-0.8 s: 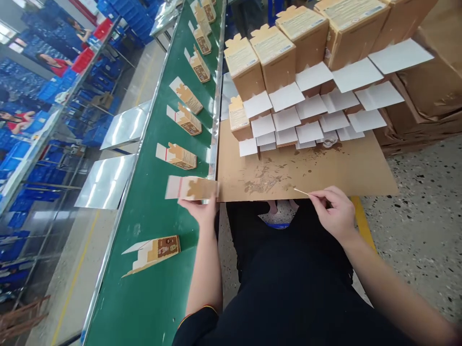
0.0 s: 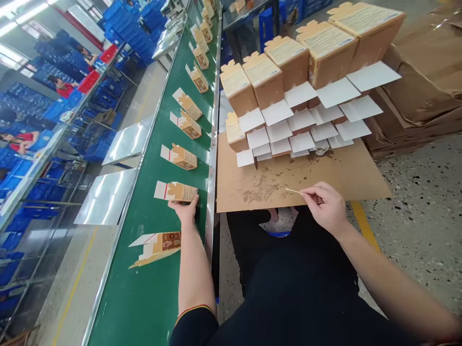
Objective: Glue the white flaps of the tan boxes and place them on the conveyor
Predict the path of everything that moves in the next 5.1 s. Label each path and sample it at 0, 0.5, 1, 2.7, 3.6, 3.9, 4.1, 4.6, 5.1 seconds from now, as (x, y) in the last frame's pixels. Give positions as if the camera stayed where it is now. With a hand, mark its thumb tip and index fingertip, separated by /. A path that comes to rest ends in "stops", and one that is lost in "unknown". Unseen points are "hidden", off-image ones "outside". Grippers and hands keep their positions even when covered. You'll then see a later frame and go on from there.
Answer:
thin wooden glue stick: (293, 191) (337, 167) (326, 149) (301, 197) (310, 182) (330, 155) (326, 150) (328, 156) (268, 188)
tan box with white flaps: (180, 192) (186, 124) stops
tan box with white flaps: (236, 133) (236, 133) (225, 135) (203, 203) (171, 212) stops
tan box with white flaps: hidden hidden hidden (244, 142) (234, 146) (232, 147) (213, 165) (223, 171) (234, 176)
left hand: (197, 196)/(173, 196) (213, 134)/(214, 138) (223, 137)/(223, 137) (222, 201)/(197, 204) unknown
right hand: (301, 191)/(298, 196) (345, 170)/(341, 173) (327, 148)/(326, 154) (309, 199)/(307, 204) (320, 184)/(316, 189) (337, 158)/(333, 164) (330, 149)/(328, 154) (336, 155)/(334, 162) (274, 190)/(271, 194)

